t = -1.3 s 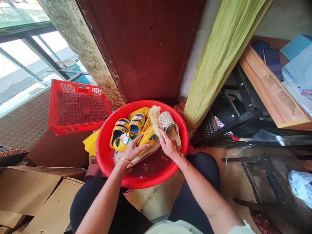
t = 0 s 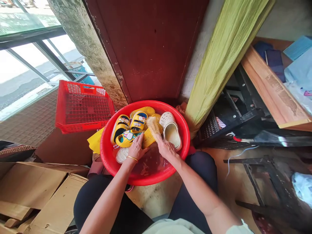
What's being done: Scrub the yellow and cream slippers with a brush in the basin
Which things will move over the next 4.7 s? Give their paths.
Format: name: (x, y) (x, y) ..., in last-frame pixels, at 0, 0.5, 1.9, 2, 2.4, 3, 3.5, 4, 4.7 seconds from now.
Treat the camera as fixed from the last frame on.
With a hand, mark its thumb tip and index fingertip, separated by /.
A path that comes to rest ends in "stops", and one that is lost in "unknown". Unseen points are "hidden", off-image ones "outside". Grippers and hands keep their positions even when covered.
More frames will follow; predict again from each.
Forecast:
scrub brush with blue handle: (155, 129) (161, 132) (162, 130) (157, 130) (148, 138) (159, 127) (161, 125) (165, 123) (172, 122)
left hand: (148, 148)/(144, 133) (151, 150)/(148, 136) (143, 146)/(140, 128) (142, 145)/(138, 128) (147, 145)/(140, 130) (147, 145)/(146, 136) (138, 138)/(138, 134) (137, 136)/(137, 136) (139, 139)/(140, 138)
right hand: (160, 143)/(158, 133) (163, 140)/(163, 134) (161, 140)/(161, 131) (160, 141)/(158, 132) (155, 154)/(151, 144) (165, 141)/(163, 131) (162, 141)/(162, 130) (164, 136)/(168, 126) (164, 134)/(167, 125)

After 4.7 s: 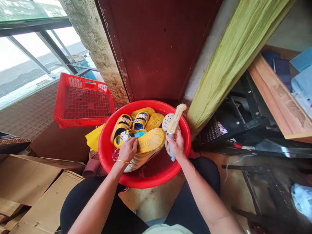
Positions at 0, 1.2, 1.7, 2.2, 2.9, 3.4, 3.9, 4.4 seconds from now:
scrub brush with blue handle: (175, 124) (149, 130) (145, 142) (162, 129) (170, 126) (170, 126) (161, 136) (153, 141)
yellow slipper with dark insole: (150, 140) (130, 135) (120, 133) (123, 129) (123, 133) stops
yellow slipper with teal insole: (155, 122) (155, 122) (155, 122) (155, 122) (159, 119) (158, 111) (148, 136) (141, 142)
left hand: (140, 139)/(141, 138) (131, 140)/(130, 130) (113, 128)/(116, 126) (124, 134)/(115, 125) (157, 130)/(152, 124) (153, 123)/(152, 121) (144, 144)/(143, 143) (148, 150)/(147, 144)
right hand: (166, 136)/(170, 127) (152, 146)/(151, 133) (152, 158)/(147, 147) (165, 142)/(163, 133) (171, 137)/(170, 128) (172, 137)/(170, 129) (164, 147)/(162, 141) (160, 155)/(156, 145)

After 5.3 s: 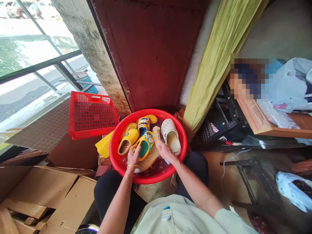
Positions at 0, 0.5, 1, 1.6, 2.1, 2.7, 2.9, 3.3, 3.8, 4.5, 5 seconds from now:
scrub brush with blue handle: (157, 138) (155, 139) (153, 143) (150, 149) (151, 158) (166, 151) (167, 149) (165, 150) (154, 154) (150, 152) (145, 156)
yellow slipper with teal insole: (144, 146) (144, 146) (146, 143) (147, 142) (146, 142) (135, 132) (133, 132) stops
cream clog: (148, 161) (148, 161) (148, 161) (148, 161) (148, 161) (148, 161) (148, 161) (152, 152) (148, 157) (148, 154) (147, 152)
left hand: (140, 147)/(140, 147) (139, 146)/(140, 147) (139, 147)/(141, 148) (143, 148)/(143, 145) (142, 147)/(142, 145) (132, 138)/(128, 133) (129, 135)/(124, 131) (149, 168)/(147, 149) (144, 154)/(143, 155) (139, 148)/(141, 153) (137, 147)/(139, 151)

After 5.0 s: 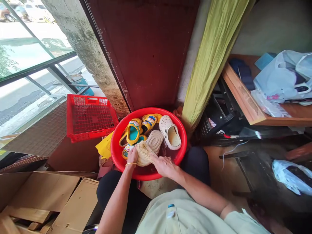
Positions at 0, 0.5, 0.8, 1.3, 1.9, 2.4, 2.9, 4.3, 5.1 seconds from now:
scrub brush with blue handle: (147, 153) (161, 131) (153, 148) (161, 137) (157, 134) (149, 130) (162, 128) (149, 143) (167, 128)
cream clog: (149, 148) (152, 144) (151, 143) (149, 146) (151, 147) (152, 151) (140, 132) (133, 133) (125, 134)
left hand: (138, 145)/(141, 149) (149, 156)/(146, 145) (151, 155)/(144, 142) (148, 155)/(143, 148) (154, 158)/(145, 146) (154, 156)/(145, 147) (143, 147)/(139, 137) (129, 132)/(133, 130) (118, 130)/(116, 128)
right hand: (158, 161)/(152, 153) (165, 142)/(163, 135) (161, 157)/(155, 150) (166, 147)/(163, 140) (164, 145)/(160, 137) (153, 147)/(153, 131) (156, 126)/(160, 126) (154, 147)/(146, 141) (162, 137)/(165, 134)

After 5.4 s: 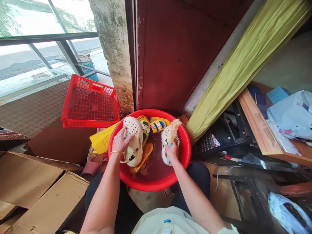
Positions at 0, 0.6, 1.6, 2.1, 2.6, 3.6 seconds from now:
scrub brush with blue handle: (172, 135) (174, 140) (168, 134) (160, 149) (159, 157) (180, 138)
cream clog: (133, 141) (152, 158) stops
cream clog: (169, 143) (159, 149) (155, 145) (148, 139) (151, 138) (153, 133)
left hand: (134, 135)/(127, 127) (159, 145)/(159, 141) (149, 138)/(152, 134) (139, 132)/(148, 130) (144, 135)/(147, 132) (153, 146)/(151, 136)
right hand: (166, 145)/(165, 139) (164, 150)/(165, 152) (173, 147)/(169, 140) (171, 165)/(165, 153) (162, 161)/(155, 154) (183, 145)/(181, 138)

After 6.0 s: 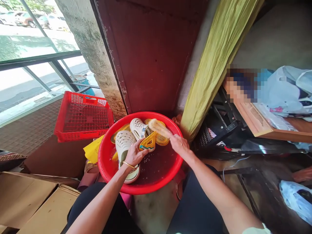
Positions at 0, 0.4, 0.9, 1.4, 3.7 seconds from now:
scrub brush with blue handle: (160, 129) (154, 128) (159, 129) (142, 131) (157, 125)
yellow slipper with white cartoon charm: (148, 142) (144, 146) (139, 139) (136, 145) (147, 146)
left hand: (148, 150)/(146, 140) (147, 151)/(147, 138) (127, 133)/(138, 132) (131, 132)/(139, 132) (152, 148)/(146, 136)
right hand: (170, 140)/(165, 132) (161, 142)/(159, 130) (150, 146)/(152, 145) (156, 147)/(149, 137) (162, 139)/(158, 131)

